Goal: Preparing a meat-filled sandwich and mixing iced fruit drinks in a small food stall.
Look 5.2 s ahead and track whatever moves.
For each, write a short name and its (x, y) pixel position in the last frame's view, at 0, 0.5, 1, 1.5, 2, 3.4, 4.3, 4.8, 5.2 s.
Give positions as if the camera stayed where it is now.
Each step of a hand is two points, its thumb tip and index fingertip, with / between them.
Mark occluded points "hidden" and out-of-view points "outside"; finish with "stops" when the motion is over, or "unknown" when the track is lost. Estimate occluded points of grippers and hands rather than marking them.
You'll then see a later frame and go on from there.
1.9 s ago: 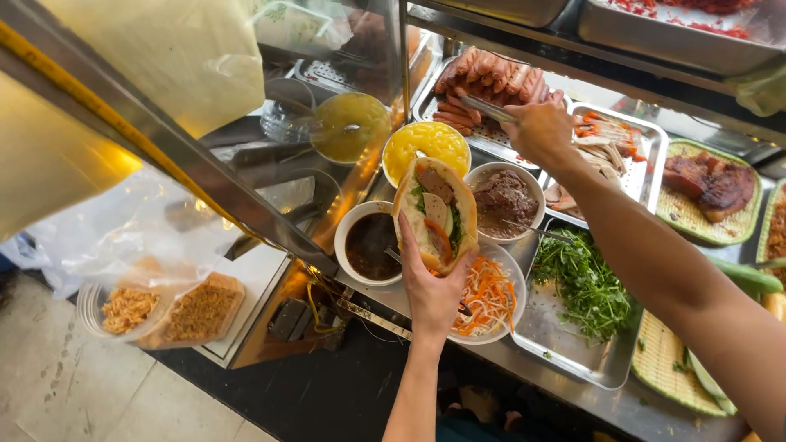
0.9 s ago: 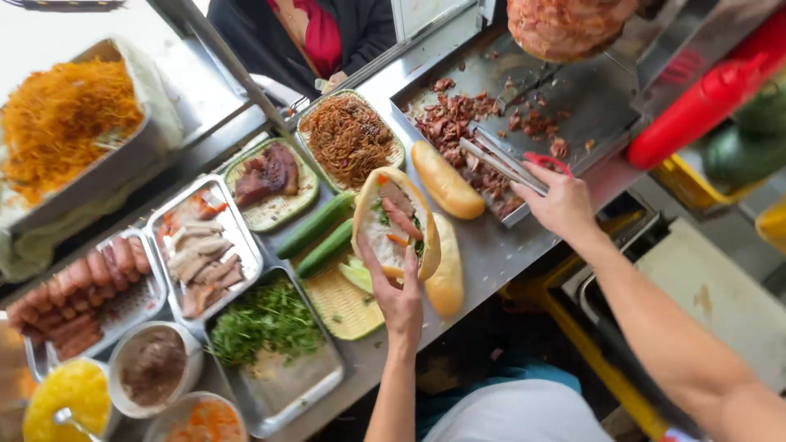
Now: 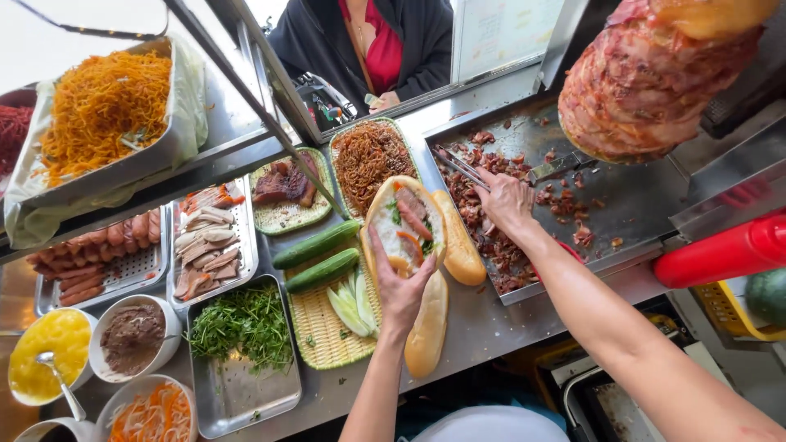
filled baguette sandwich: (405, 227) (433, 194) (406, 205) (401, 220) (414, 221) outside outside outside (34, 440)
metal tongs: (464, 169) (467, 204) (482, 170) (471, 175) (462, 167) (7, 367) outside outside outside
left hand: (438, 257)/(371, 224) (466, 227)/(399, 190) (442, 232)/(372, 203) (438, 247)/(368, 220) (455, 246)/(377, 221) outside outside (27, 409)/outside outside
right hand: (476, 189)/(478, 172) (478, 233)/(485, 206) (490, 201)/(501, 175) (490, 189)/(487, 173) (474, 188)/(479, 167) (63, 392)/(77, 363) outside outside outside

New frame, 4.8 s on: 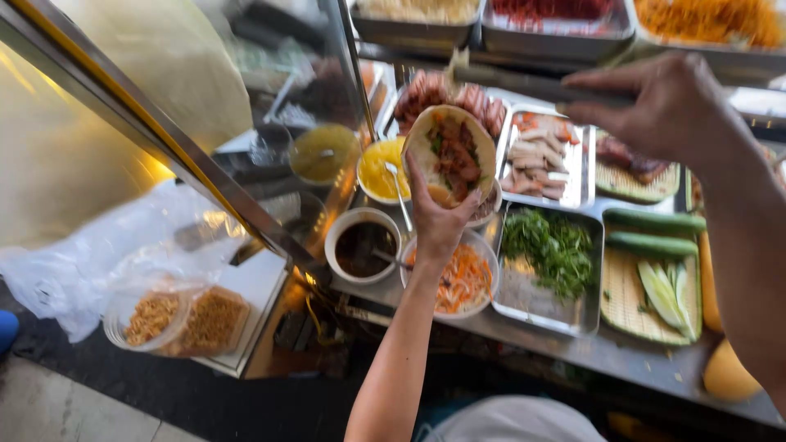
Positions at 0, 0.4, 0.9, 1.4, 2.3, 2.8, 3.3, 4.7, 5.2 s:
filled baguette sandwich: (450, 156) (490, 222) (505, 250) (421, 145) (419, 165) (474, 239) (405, 296) (431, 282) (407, 291)
metal tongs: (540, 85) (596, 274) (621, 305) outside outside (570, 254) (558, 319) (472, 340) (469, 370)
clump of pale meat floss: (457, 69) (498, 221) (511, 248) (427, 134) (422, 158) hidden hidden hidden hidden
left hand: (478, 196)/(409, 150) (511, 274)/(450, 216) (528, 300)/(466, 245) (434, 187)/(371, 143) (457, 205)/(376, 161) (501, 293)/(433, 240) (447, 337)/(367, 315) (463, 325)/(391, 282) (444, 326)/(368, 291)
right hand: (577, 115)/(574, 88) (628, 321)/(627, 272) (660, 354)/(646, 302) (520, 21)/outside (534, 1)/outside (605, 293)/(602, 246) (569, 327)/(566, 291) (511, 321)/(507, 290) (515, 375)/(513, 331)

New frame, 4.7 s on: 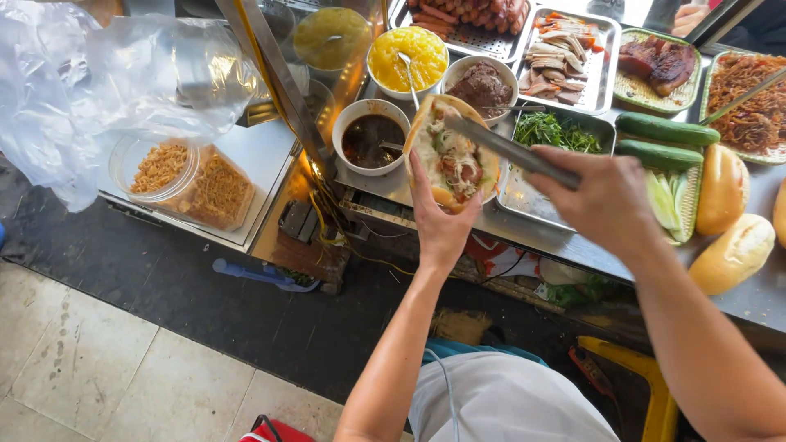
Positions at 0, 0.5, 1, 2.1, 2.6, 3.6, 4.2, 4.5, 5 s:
filled baguette sandwich: (452, 152) (427, 159) (400, 185) (396, 180) (382, 183) (363, 205) (375, 145) (391, 148) (375, 163)
metal tongs: (513, 151) (504, 195) (520, 172) (502, 167) (579, 180) (585, 191) stops
sauce ladle with dark handle: (393, 146) (393, 146) (393, 146) (393, 146) (393, 146) (421, 113) (481, 101) (476, 117) (460, 140)
left hand: (479, 198)/(411, 150) (462, 194)/(388, 159) (419, 206)/(362, 181) (394, 213)/(360, 169) (368, 218)/(337, 183) (360, 243)/(328, 213) (378, 183)/(341, 150) (386, 183)/(348, 144) (376, 211)/(337, 167)
right hand: (534, 179)/(532, 152) (531, 231)/(533, 194) (538, 190)/(533, 170) (523, 202)/(527, 165) (577, 203)/(600, 194) (445, 109)/(447, 104) (542, 101)/(538, 91) (553, 128)/(545, 116) (519, 165)/(521, 151)

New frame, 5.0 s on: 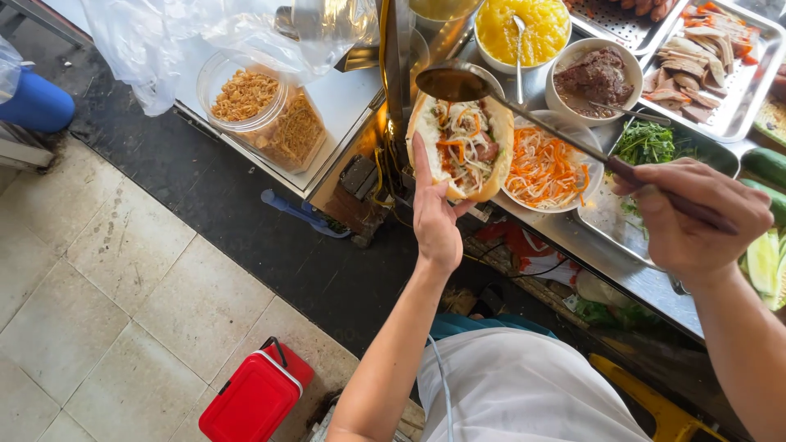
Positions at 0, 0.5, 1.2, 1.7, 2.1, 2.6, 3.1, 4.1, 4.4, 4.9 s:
filled baguette sandwich: (461, 141) (424, 187) (491, 139) (434, 166) (490, 163) outside outside outside outside hidden
sauce ladle with dark handle: (583, 147) (516, 119) (594, 122) (547, 130) (548, 141) (548, 152) stops
left hand: (447, 193)/(417, 134) (413, 230)/(384, 184) (471, 181)/(449, 120) (416, 220)/(394, 164) (459, 213)/(443, 154) outside outside outside outside outside
right hand: (633, 188)/(641, 173) (535, 132)/(537, 124) (656, 153)/(652, 137) (592, 163)/(588, 150) (528, 179)/(540, 152) outside outside outside outside outside

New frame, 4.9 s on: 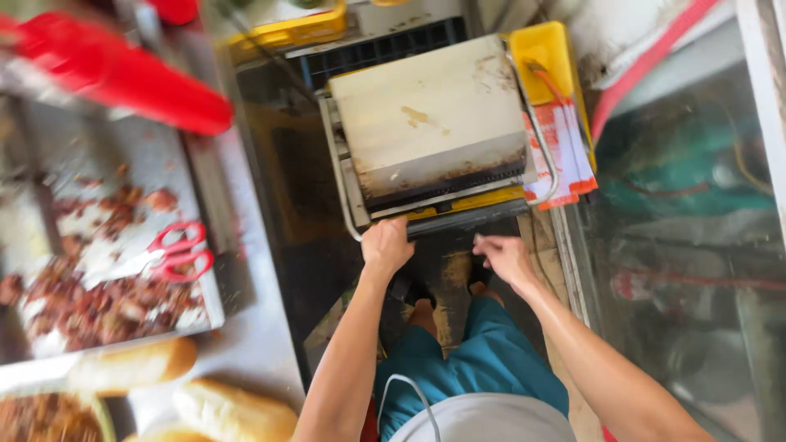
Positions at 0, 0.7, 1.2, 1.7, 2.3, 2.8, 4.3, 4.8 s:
left hand: (414, 244)/(402, 232) outside outside outside outside outside unknown
right hand: (480, 244)/(475, 249) outside outside outside outside outside unknown

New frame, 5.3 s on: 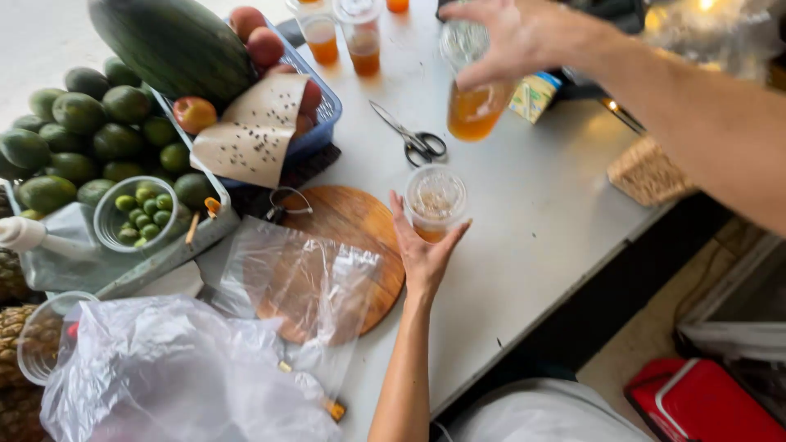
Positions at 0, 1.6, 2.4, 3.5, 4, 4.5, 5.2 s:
right hand: (475, 124)/(458, 51) outside unknown

